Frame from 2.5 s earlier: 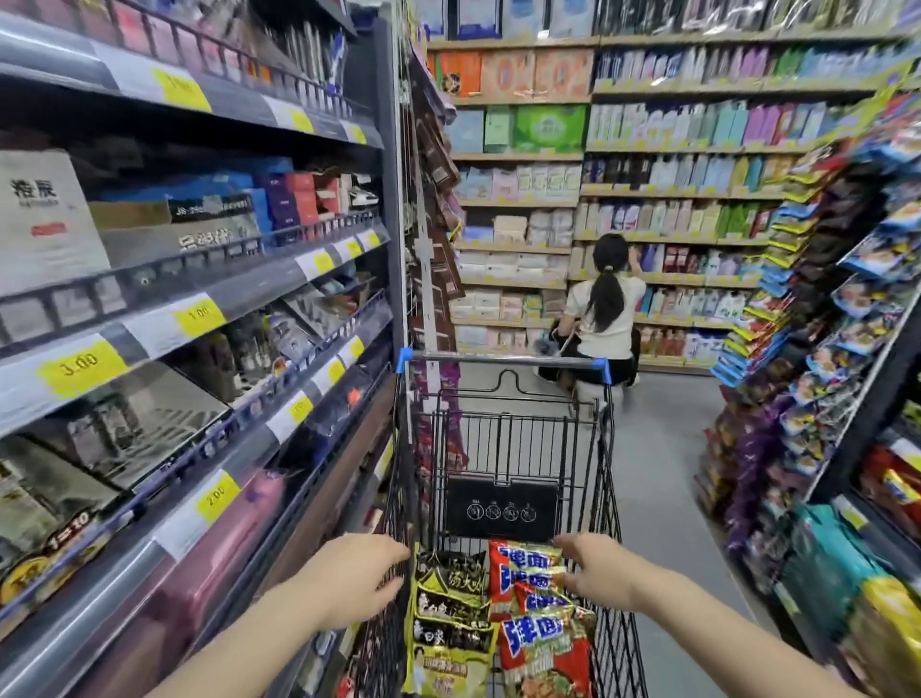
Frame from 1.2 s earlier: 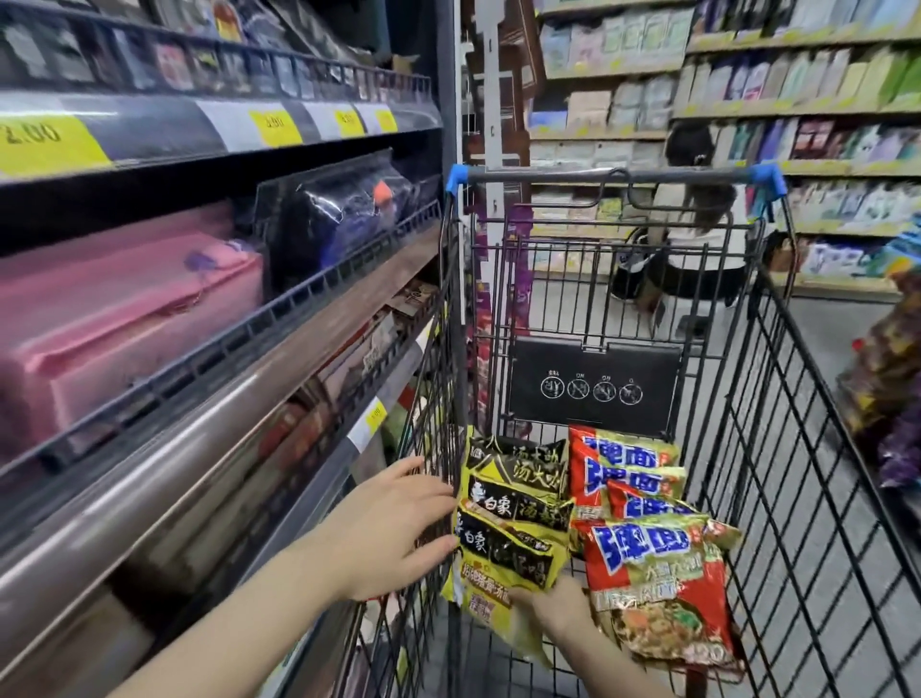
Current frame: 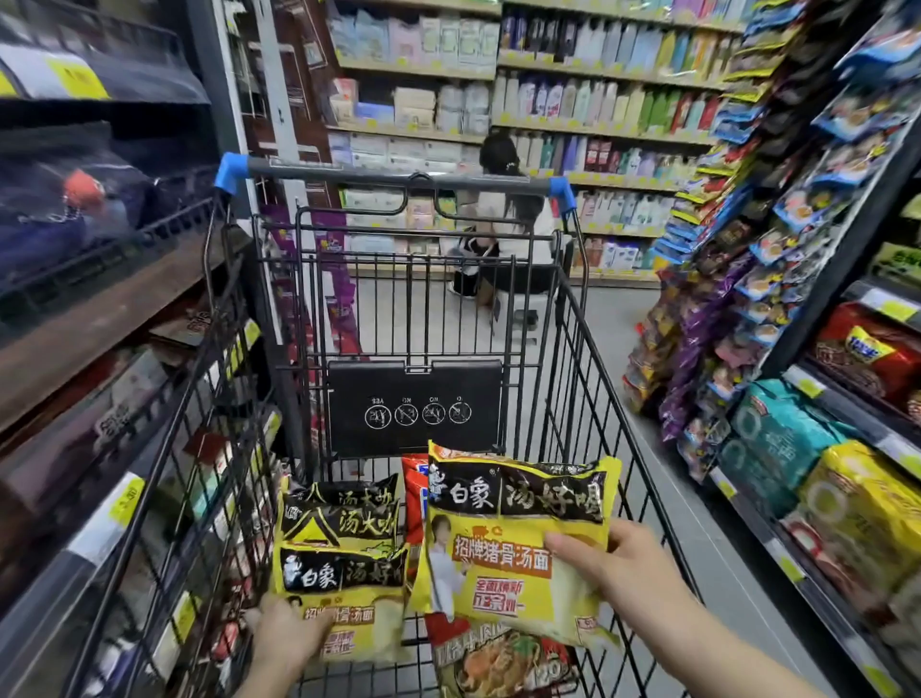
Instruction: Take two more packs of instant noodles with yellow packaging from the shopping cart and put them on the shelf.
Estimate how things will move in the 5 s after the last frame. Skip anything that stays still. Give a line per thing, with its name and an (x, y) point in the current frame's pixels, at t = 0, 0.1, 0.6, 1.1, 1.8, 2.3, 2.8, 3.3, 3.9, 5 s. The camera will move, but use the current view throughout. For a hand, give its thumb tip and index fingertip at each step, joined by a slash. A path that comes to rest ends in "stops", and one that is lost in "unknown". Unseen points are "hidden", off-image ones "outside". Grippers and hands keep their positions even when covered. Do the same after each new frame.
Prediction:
yellow instant noodle pack with black top: (515, 544) (516, 540) (514, 537) (830, 212) hidden hidden hidden hidden hidden hidden
yellow instant noodle pack with black top: (343, 602) (345, 599) (349, 593) (415, 276) hidden hidden hidden hidden hidden hidden
left hand: (338, 612)/(282, 610) (348, 618)/(279, 604) (340, 607)/(287, 573) (370, 192)/(312, 314) unknown
right hand: (543, 538)/(543, 544) (542, 535)/(541, 541) (544, 537)/(543, 542) (835, 265)/(795, 287) unknown

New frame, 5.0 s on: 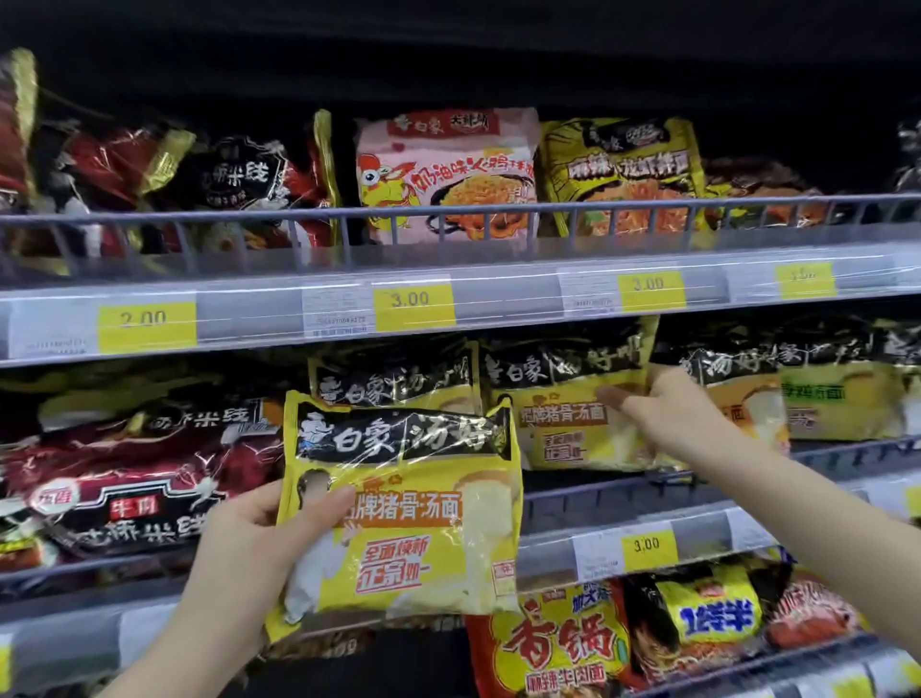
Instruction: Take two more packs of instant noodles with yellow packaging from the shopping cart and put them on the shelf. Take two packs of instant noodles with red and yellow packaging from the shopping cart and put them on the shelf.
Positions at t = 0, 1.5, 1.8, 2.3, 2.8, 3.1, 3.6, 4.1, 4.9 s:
yellow instant noodle pack with black top: (399, 512) (551, 407) (569, 396) (546, 408) (532, 415) (550, 412) (550, 412) (550, 412) hidden
left hand: (370, 503)/(365, 512) (430, 436)/(446, 407) (450, 597)/(472, 492) (455, 608)/(473, 493) (459, 601)/(476, 490) (466, 591)/(467, 485) (475, 536)/(459, 441) unknown
right hand: (597, 386)/(608, 404) (593, 400)/(604, 405) (596, 379)/(617, 383) (561, 395)/(591, 388) (571, 370)/(568, 317) (577, 457)/(572, 429) (642, 529)/(606, 459) outside/(438, 583) unknown

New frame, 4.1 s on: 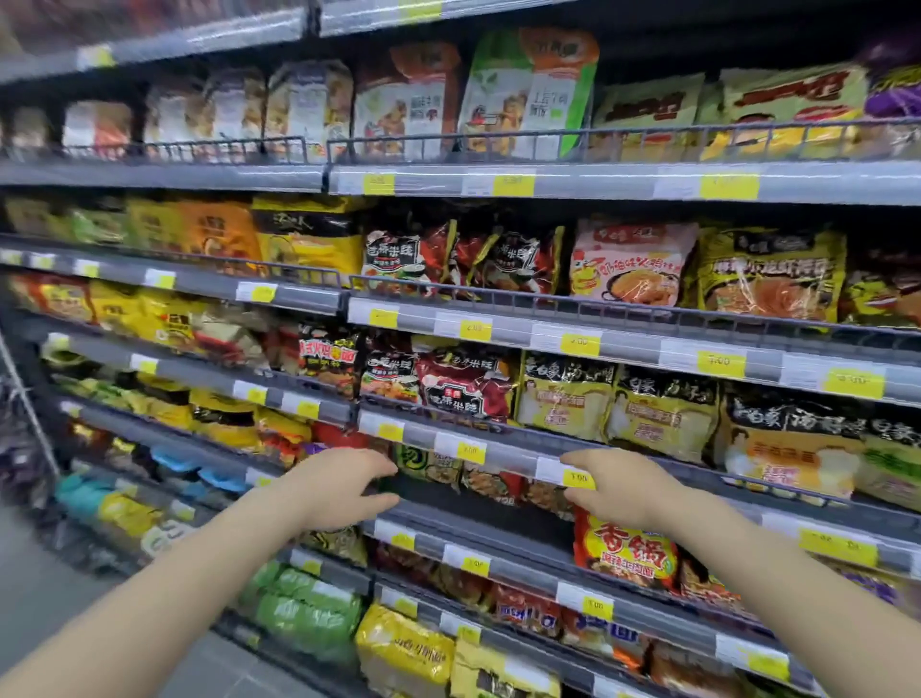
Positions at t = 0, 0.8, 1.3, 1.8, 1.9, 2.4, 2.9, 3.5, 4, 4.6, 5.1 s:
right hand: (561, 486)/(555, 449) outside outside outside outside outside outside outside outside outside outside

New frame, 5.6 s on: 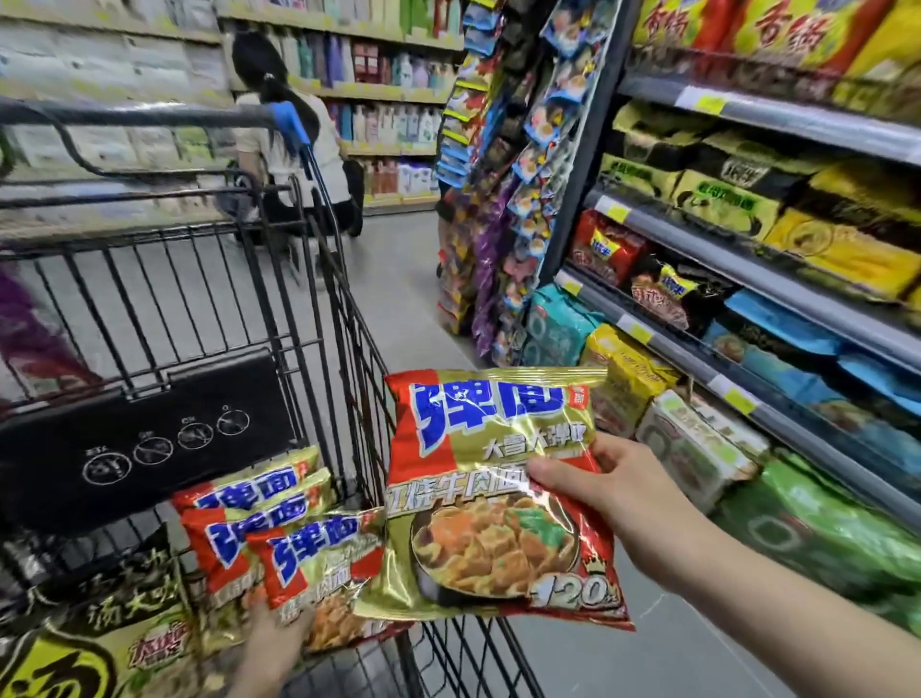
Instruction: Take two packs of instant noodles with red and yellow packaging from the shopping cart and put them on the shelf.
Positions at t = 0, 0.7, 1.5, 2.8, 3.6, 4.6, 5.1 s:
red and yellow instant noodle pack: (497, 494) (512, 506) hidden hidden hidden hidden hidden
red and yellow instant noodle pack: (325, 579) (323, 587) outside hidden hidden hidden outside

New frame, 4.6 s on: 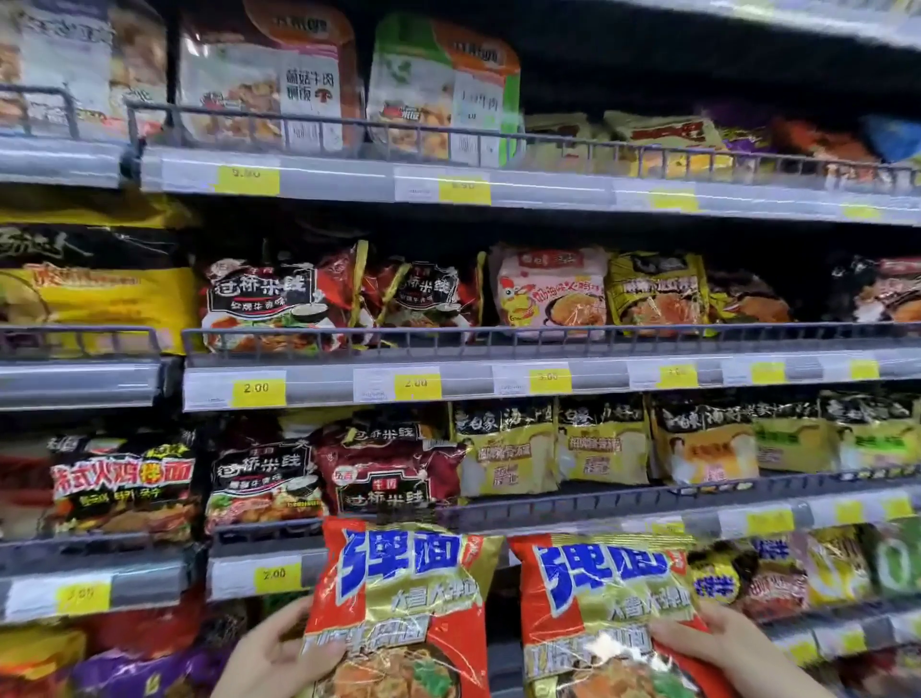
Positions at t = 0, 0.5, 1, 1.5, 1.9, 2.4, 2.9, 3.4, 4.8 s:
red and yellow instant noodle pack: (612, 640) (551, 677) (484, 608) (423, 584) (424, 581) (437, 623) hidden hidden hidden
red and yellow instant noodle pack: (403, 626) (396, 696) outside outside outside outside (383, 655) (417, 610) (422, 634)
left hand: outside/(349, 614) outside/(354, 654) outside/(292, 672) outside outside outside/(310, 685) (319, 669)/(342, 654) outside/(340, 667) outside/(349, 683)
right hand: (645, 656)/(646, 655) outside/(561, 670) (502, 608)/(494, 592) (431, 587)/(437, 568) (417, 591)/(444, 551) (397, 642)/(396, 617) (413, 643)/(408, 627) (442, 603)/(438, 591) (434, 613)/(460, 551)

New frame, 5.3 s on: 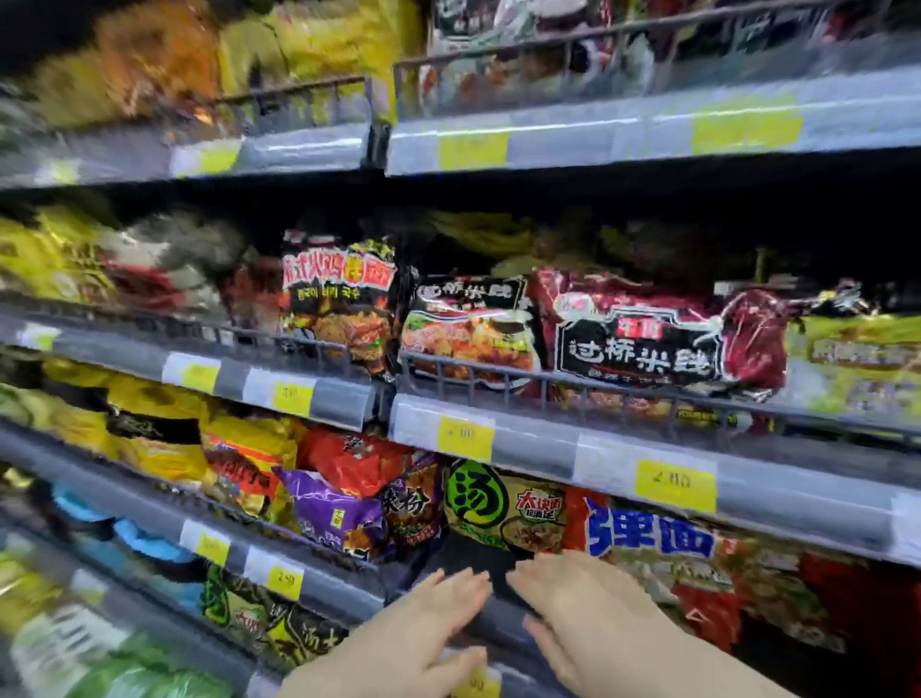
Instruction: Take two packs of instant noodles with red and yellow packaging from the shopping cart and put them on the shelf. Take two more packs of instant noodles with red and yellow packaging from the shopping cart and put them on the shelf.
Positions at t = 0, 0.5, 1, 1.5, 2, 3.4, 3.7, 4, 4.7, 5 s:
left hand: (488, 628)/(491, 549) outside/(87, 418) unknown
right hand: (542, 694)/(545, 649) (193, 487)/(161, 465) unknown

